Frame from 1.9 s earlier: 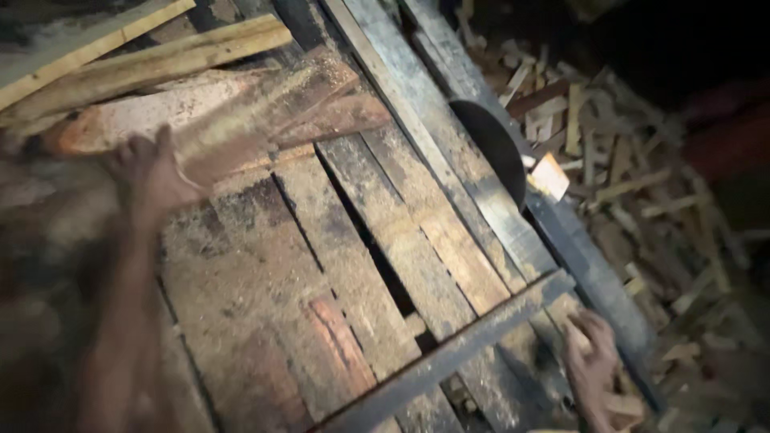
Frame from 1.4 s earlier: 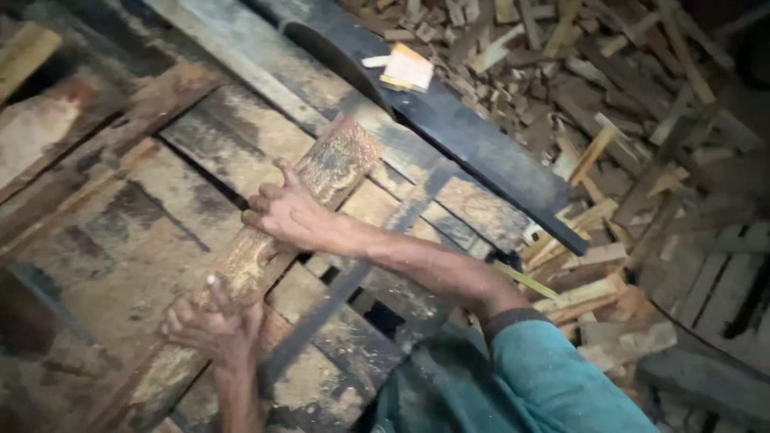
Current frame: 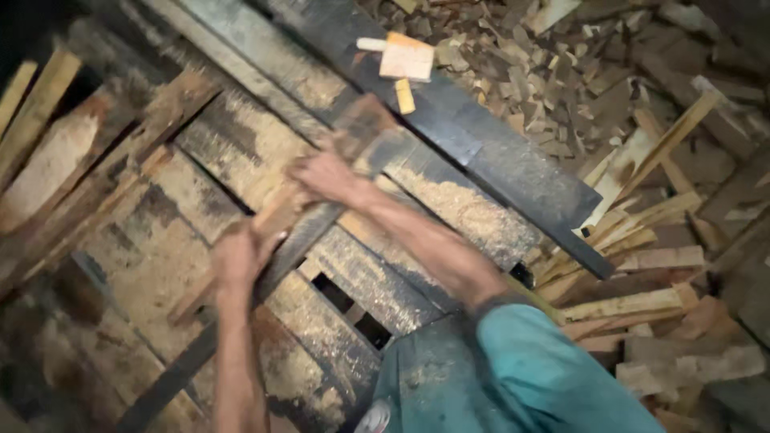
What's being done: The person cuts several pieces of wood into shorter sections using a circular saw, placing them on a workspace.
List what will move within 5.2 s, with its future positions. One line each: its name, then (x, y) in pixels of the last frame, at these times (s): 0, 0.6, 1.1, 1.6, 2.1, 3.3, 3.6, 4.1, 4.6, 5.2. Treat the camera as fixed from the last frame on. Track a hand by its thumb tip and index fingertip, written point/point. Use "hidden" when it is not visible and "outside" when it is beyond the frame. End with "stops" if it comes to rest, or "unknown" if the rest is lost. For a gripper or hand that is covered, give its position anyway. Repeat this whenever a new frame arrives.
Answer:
reddish-brown plank with bark: (286, 207) (313, 189) (297, 211) (303, 210) (333, 181) (317, 199) (307, 200) (273, 147) (221, 259) (214, 275)
sliding wooden saw table with metal fence: (180, 271) (203, 286) (203, 286) (203, 286) (203, 286) (203, 286) (184, 287) (192, 251) (148, 284) (148, 284)
left hand: (280, 238)/(255, 229) (305, 221)/(292, 205) (242, 343)/(216, 346) (289, 295)/(234, 302) (427, 284)/(417, 264) (314, 250)/(275, 232) (305, 262)/(270, 237) (286, 210)/(234, 169) (200, 296)/(184, 282) (174, 287)/(156, 292)
right hand: (301, 197)/(292, 175) (327, 188)/(316, 134) (286, 239)/(284, 203) (300, 213)/(291, 174) (311, 214)/(305, 177) (308, 229)/(308, 196) (303, 218)/(296, 187) (279, 160)/(270, 126) (184, 322)/(155, 313) (184, 381)/(160, 362)

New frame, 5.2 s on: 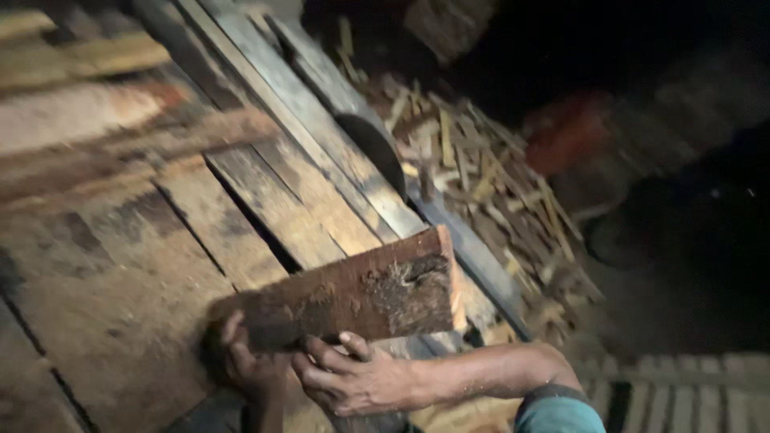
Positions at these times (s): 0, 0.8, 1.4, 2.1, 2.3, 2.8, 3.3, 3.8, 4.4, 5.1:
reddish-brown plank with bark: (343, 298) (362, 303) (377, 232) (398, 222) (408, 222) (400, 229) (398, 229) (399, 235) (399, 240) (380, 201)
sliding wooden saw table with metal fence: (168, 301) (168, 301) (168, 301) (168, 301) (168, 301) (168, 301) (168, 301) (168, 301) (168, 301) (204, 288)
left hand: (266, 315)/(238, 321) (296, 308)/(263, 315) (341, 273)/(334, 251) (357, 266)/(344, 247) (363, 261)/(351, 236) (472, 289)/(473, 275) (388, 267)/(367, 239) (379, 269)/(369, 245) (390, 278)/(368, 256) (344, 248)/(331, 225)
right hand: (332, 399)/(308, 379) (375, 430)/(378, 412) (390, 421)/(394, 403) (431, 333)/(430, 320) (395, 264)/(395, 234) (377, 257)/(371, 225) (385, 259)/(382, 227) (379, 264)/(382, 235) (375, 270)/(381, 236) (365, 225)/(372, 198)

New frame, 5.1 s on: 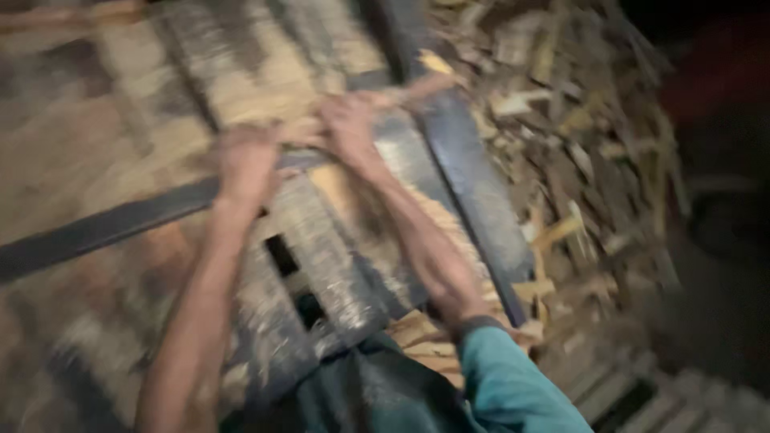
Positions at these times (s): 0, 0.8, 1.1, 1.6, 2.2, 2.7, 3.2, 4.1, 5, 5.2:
reddish-brown plank with bark: (331, 120) (354, 156) (344, 142) (319, 117) (325, 161) (338, 126) (338, 118) outside hidden hidden
sliding wooden saw table with metal fence: (108, 162) (106, 200) (111, 189) (60, 190) (66, 190) (41, 166) (30, 152) (60, 233) stops
left hand: (278, 164)/(267, 133) (305, 243)/(292, 180) (284, 221)/(275, 151) (265, 203)/(252, 102) (267, 248)/(259, 162) (258, 227)/(250, 133) (267, 209)/(259, 107) outside outside outside
right hand: (302, 144)/(317, 114) (313, 189)/(328, 156) (306, 174)/(320, 134) (281, 130)/(294, 93) (289, 188)/(307, 153) (279, 158)/(307, 129) (298, 115)/(311, 102) (402, 219)/(434, 210) (442, 224)/(449, 229) (406, 198)/(413, 195)

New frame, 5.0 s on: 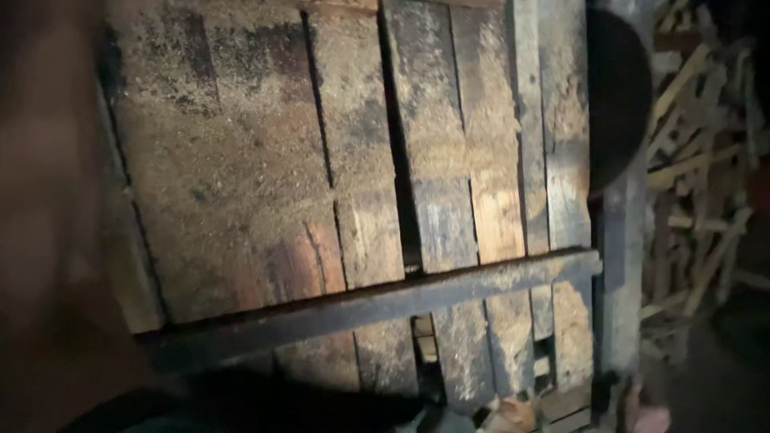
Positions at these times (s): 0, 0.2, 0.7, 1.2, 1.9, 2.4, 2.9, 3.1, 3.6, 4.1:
pale wood slab with orange ends: hidden (296, 141) (548, 325) (559, 315) (543, 288) (537, 283) (548, 289) (583, 300) (633, 336) (569, 371)
sliding wooden saw table with metal fence: (277, 229) (277, 229) (277, 229) (277, 229) (277, 229) (277, 229) (358, 270) (383, 272) (404, 348) outside
left hand: (164, 77)/outside (262, 189)/(215, 103) (514, 339)/(538, 325) (530, 360)/(542, 319) (515, 348)/(544, 318) (538, 321)/(534, 309) (527, 304)/(511, 288) (552, 312)/(528, 287) (552, 334)/(535, 298) (570, 396)/(559, 377)
right hand: (641, 361)/(640, 363) (635, 342)/(637, 336) (517, 350)/(554, 311) (531, 338)/(560, 312) (527, 324)/(560, 313) (530, 327)/(549, 313) (547, 315)/(557, 294) (545, 311)/(558, 285) (564, 347)/(583, 317) outside

